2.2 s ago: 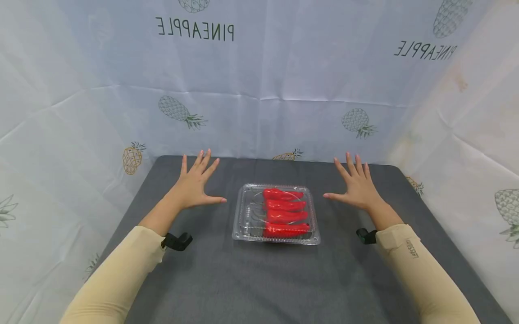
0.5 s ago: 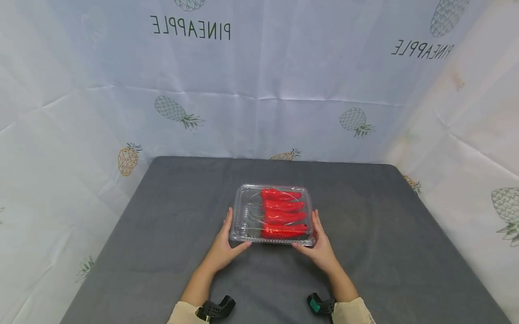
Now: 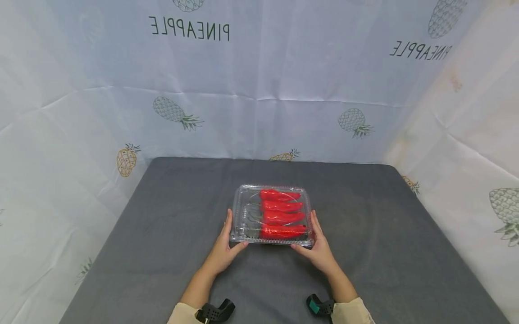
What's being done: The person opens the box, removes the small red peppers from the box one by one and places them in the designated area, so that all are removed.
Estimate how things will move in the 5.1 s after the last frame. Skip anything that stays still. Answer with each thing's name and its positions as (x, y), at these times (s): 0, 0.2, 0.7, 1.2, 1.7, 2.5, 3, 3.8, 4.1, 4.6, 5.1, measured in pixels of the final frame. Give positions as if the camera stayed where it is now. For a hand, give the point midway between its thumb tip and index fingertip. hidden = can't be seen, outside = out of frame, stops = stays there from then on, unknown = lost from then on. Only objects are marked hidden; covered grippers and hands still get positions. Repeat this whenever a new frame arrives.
left hand: (238, 228) (238, 229) (234, 227) (233, 227) (233, 225) (231, 187) (232, 181) (233, 185) (229, 187) (230, 216) (232, 222)
right hand: (302, 230) (304, 230) (307, 231) (309, 233) (310, 229) (312, 189) (298, 183) (294, 188) (294, 187) (287, 188) (277, 196)

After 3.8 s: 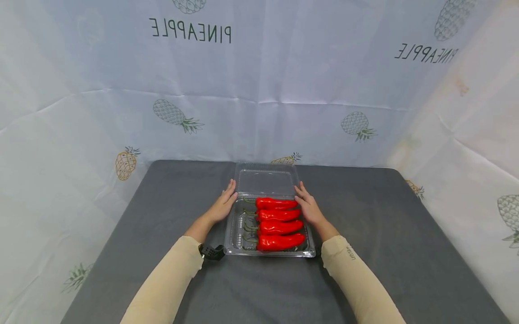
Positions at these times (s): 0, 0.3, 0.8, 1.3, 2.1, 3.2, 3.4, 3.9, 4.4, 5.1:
small red pepper: (275, 203) (275, 203) (275, 203) (275, 203) (275, 203) (269, 201) (268, 201) (268, 200) (273, 191) (299, 179)
left hand: (234, 189) (230, 191) (230, 221) (233, 227) stops
right hand: (296, 193) (296, 191) (289, 193) (279, 201) (275, 203) (270, 205) (270, 205) (268, 205) (275, 194) (300, 181)

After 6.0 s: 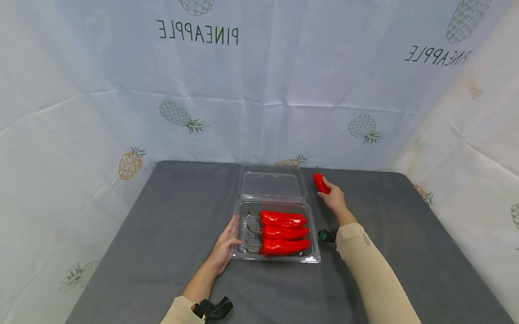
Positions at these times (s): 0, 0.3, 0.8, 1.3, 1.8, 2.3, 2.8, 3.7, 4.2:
right hand: (323, 185) (324, 188) (323, 185) (327, 187) (333, 183) (323, 183) (306, 189) (291, 205) (283, 214)

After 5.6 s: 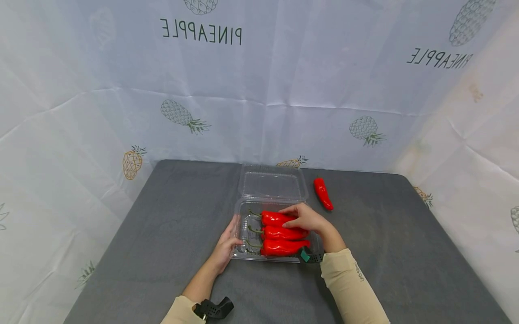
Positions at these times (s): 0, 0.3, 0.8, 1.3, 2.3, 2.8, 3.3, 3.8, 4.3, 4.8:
small red pepper: (281, 220) (281, 220) (281, 218) (286, 210) (311, 193) (326, 186) (337, 186) (339, 189) stops
right hand: (281, 222) (281, 222) (282, 219) (286, 209) (314, 191) (329, 182) (342, 183) (345, 186) (346, 189) (346, 191)

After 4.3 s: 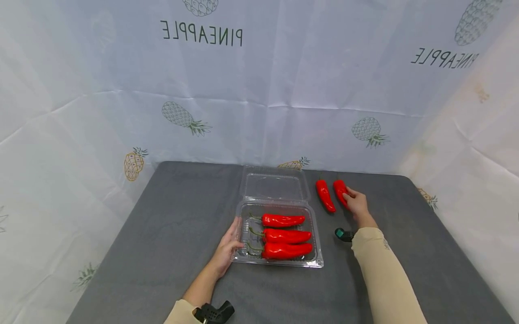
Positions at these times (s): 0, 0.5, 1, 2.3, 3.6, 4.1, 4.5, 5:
right hand: (349, 191) (349, 193) (352, 188) (325, 193) (279, 232) (279, 237) (280, 236) (279, 229)

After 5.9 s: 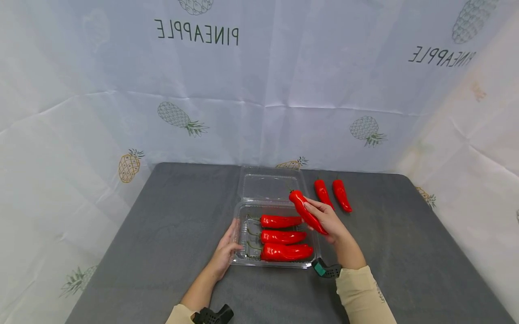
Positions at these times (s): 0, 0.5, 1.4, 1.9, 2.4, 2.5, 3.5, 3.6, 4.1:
small red pepper: (307, 212) (321, 202) (352, 186) (358, 188) (360, 192) stops
right hand: (305, 203) (323, 195) (358, 183) (365, 186) (367, 190) (366, 193) (367, 196) (367, 196) (369, 191)

